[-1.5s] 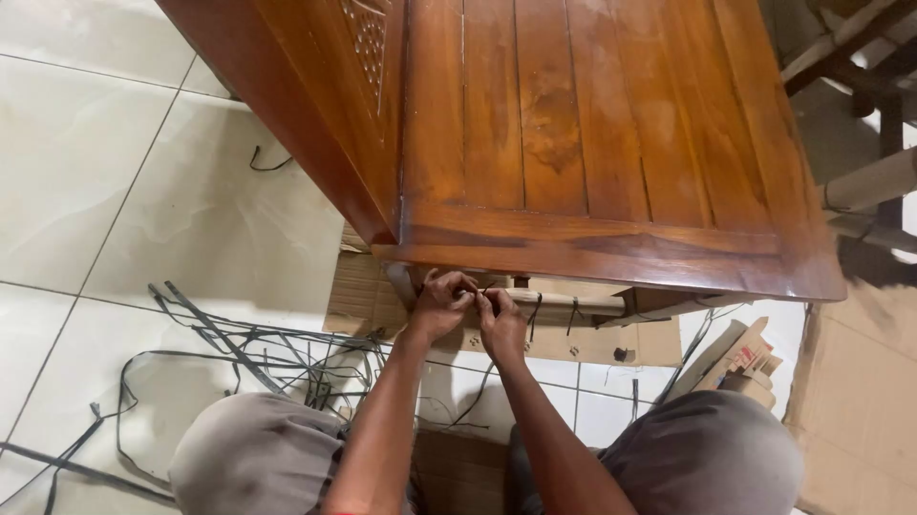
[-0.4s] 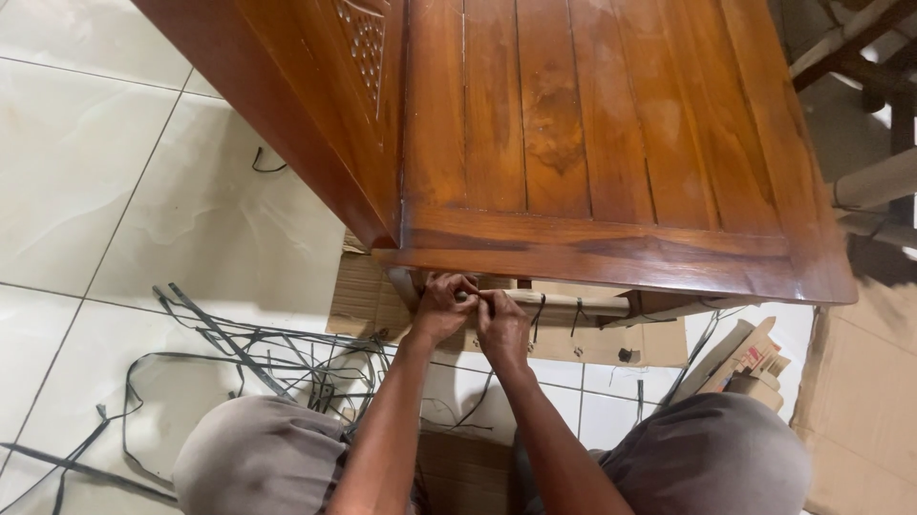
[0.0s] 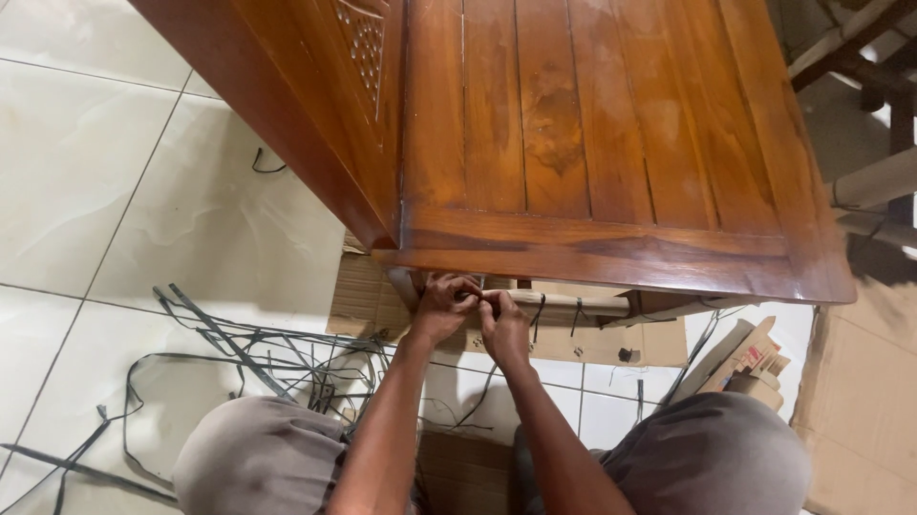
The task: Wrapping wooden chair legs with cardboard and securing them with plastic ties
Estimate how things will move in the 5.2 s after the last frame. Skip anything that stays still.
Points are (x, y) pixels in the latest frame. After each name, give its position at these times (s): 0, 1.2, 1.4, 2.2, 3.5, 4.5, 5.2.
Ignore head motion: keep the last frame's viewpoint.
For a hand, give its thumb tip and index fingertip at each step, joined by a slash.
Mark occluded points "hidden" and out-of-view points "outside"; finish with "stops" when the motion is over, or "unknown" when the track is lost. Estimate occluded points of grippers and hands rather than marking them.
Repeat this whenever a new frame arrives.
left hand: (474, 299)/(480, 295) (476, 301)/(476, 297) (476, 302)/(477, 299) (475, 299)/(476, 297) (469, 297)/(479, 288) (458, 355)/(459, 337) (388, 399)/(403, 378)
right hand: (481, 307)/(480, 304) (481, 307)/(477, 298) (482, 307)/(477, 298) (479, 306)/(478, 301) (500, 364)/(499, 364) (488, 389)/(489, 382) (456, 424)/(456, 415)

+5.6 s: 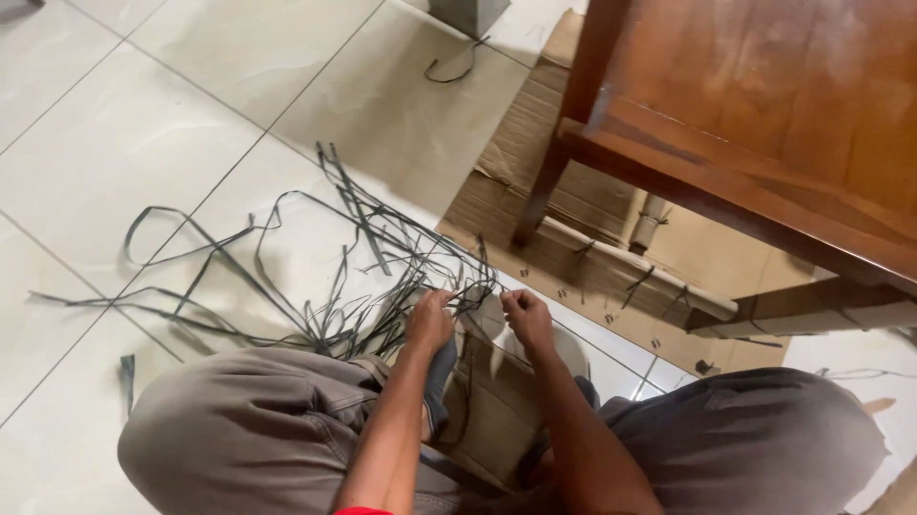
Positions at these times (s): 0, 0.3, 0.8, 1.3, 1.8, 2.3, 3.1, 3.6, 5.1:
varnished wooden chair: (731, 107) (731, 107) (731, 107) (731, 107) (731, 107) (731, 107) (731, 107) (770, 109) (783, 112)
black plastic tie: (502, 290) (531, 291) (528, 299) (528, 299) (528, 299) (528, 299) hidden hidden hidden
black plastic tie: hidden hidden (446, 301) (473, 323) (455, 312) (481, 314) (705, 333) outside outside
left hand: (444, 314)/(453, 300) (434, 314)/(440, 301) (438, 313)/(442, 299) (471, 319)/(467, 334) (443, 293)/(451, 291) (466, 289)/(471, 291) (540, 227)/(531, 211) (598, 75)/(576, 77) (618, 182)/(619, 164)
right hand: (502, 297)/(503, 302) (502, 311)/(513, 306) (500, 350)/(505, 345) (480, 320)/(479, 320) (507, 381)/(504, 371) (492, 320)/(486, 298) (722, 325)/(717, 321) outside outside

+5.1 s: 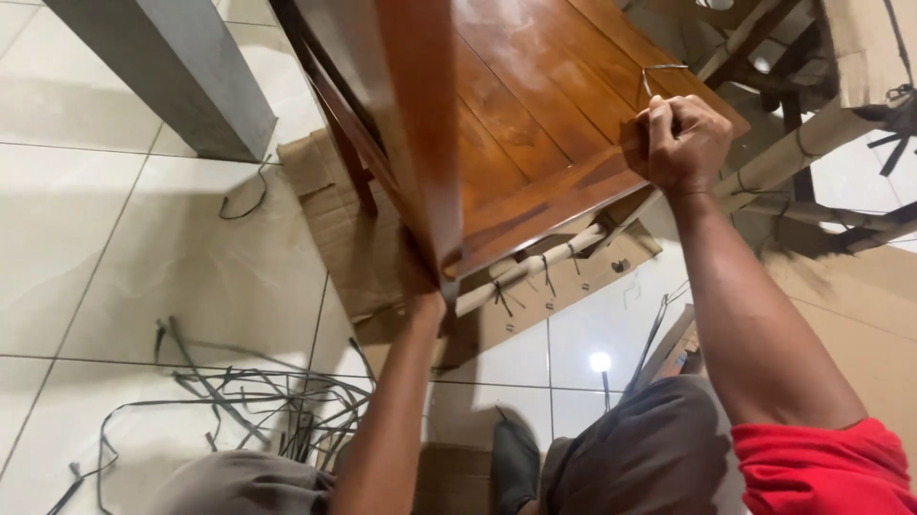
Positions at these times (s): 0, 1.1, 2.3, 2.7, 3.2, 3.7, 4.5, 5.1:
folded cardboard strip: (676, 343) (676, 343) (676, 343) (728, 375) (721, 370) (744, 326) (588, 341) (498, 353)
black plastic tie: (652, 74) (757, 161) (716, 320) (634, 397) (637, 419) (636, 419) (569, 425) (520, 372)
left hand: (421, 236)/(417, 218) (462, 359)/(466, 357) (571, 395)/(576, 395) (570, 395)/(574, 401) (559, 394)/(563, 400) (594, 363)/(602, 363) (595, 353)/(562, 320) (534, 368)/(471, 328)
right hand: (661, 102)/(654, 114) (737, 187)/(734, 164) (707, 329)/(698, 318) (640, 397)/(646, 403) (649, 422)/(641, 421) (682, 393)/(653, 387) (565, 407)/(551, 415) (516, 380)/(514, 380)

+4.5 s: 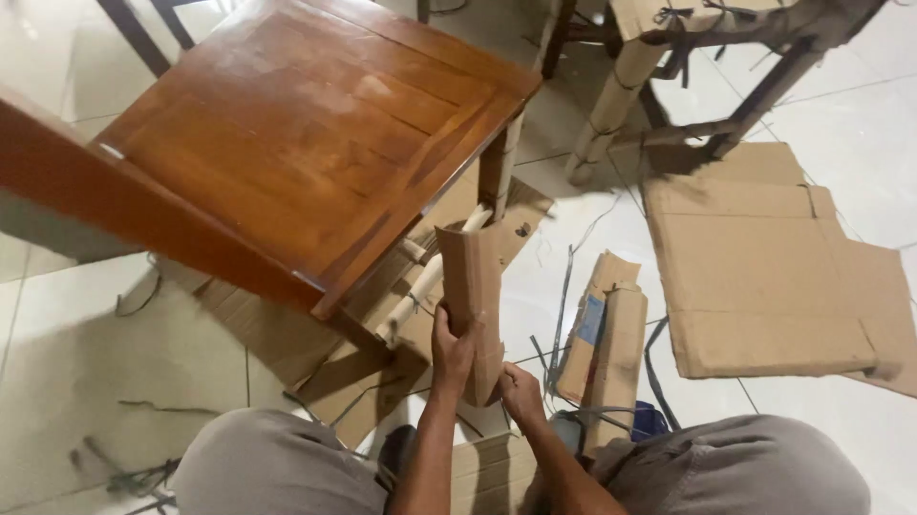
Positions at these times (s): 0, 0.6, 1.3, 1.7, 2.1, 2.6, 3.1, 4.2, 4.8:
folded cardboard strip: (471, 303) (396, 340) (358, 313) (347, 313) (347, 311) (339, 311) (341, 312) stops
black plastic tie: (506, 386) (449, 354) hidden hidden hidden hidden hidden (367, 372) (344, 359)
left hand: (486, 312)/(456, 293) (433, 345)/(368, 329) (384, 307)/(339, 308) (375, 297)/(318, 287) (372, 296)/(333, 286) (360, 299)/(340, 289) (329, 301)/(338, 289) (350, 337)/(340, 316) (306, 286)/(323, 281)
right hand: (497, 371)/(488, 384) (447, 363)/(446, 363) (391, 317)/(395, 310) (375, 310)/(374, 298) (375, 291)/(367, 285) (333, 325)/(346, 294) (329, 325)/(350, 319) (344, 326)/(357, 315) (342, 325)/(358, 318)

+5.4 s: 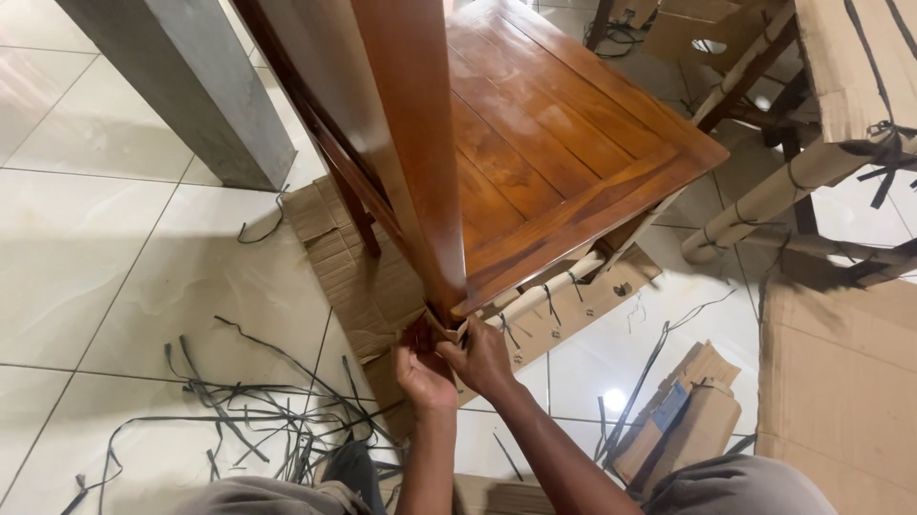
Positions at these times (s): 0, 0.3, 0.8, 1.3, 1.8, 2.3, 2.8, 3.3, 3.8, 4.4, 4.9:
black plastic tie: (430, 348) (433, 343) (444, 344) (464, 341) (463, 354) (463, 357) (454, 349) (455, 353) (452, 348) stops
left hand: (399, 336)/(410, 324) (427, 349)/(431, 342) (442, 352)/(449, 345) (460, 351)/(460, 347) (462, 354)/(465, 352) (459, 360)/(456, 356) (455, 363)/(453, 355) (449, 364)/(450, 358) (449, 362)/(448, 359) (452, 353)/(453, 354) (438, 351)/(445, 348)
right hand: (447, 339)/(456, 339) (444, 346)/(456, 331) (444, 340)/(453, 331) (476, 345)/(472, 336) (467, 374)/(461, 366) (481, 362)/(476, 371) (455, 344)/(456, 356) (463, 345)/(462, 352) (466, 361)/(453, 340) (462, 364)/(460, 363) (459, 353)/(460, 358)

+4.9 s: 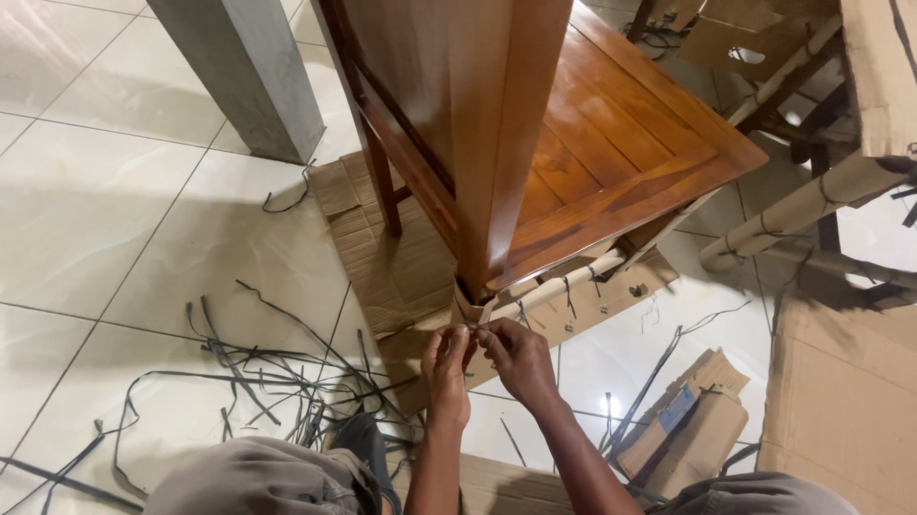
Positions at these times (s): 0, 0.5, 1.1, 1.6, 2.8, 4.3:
left hand: (461, 332)/(467, 330) (466, 337)/(464, 332) (477, 349)/(474, 333) (457, 328)/(458, 329) (458, 331)/(464, 331) (443, 330)/(464, 324)

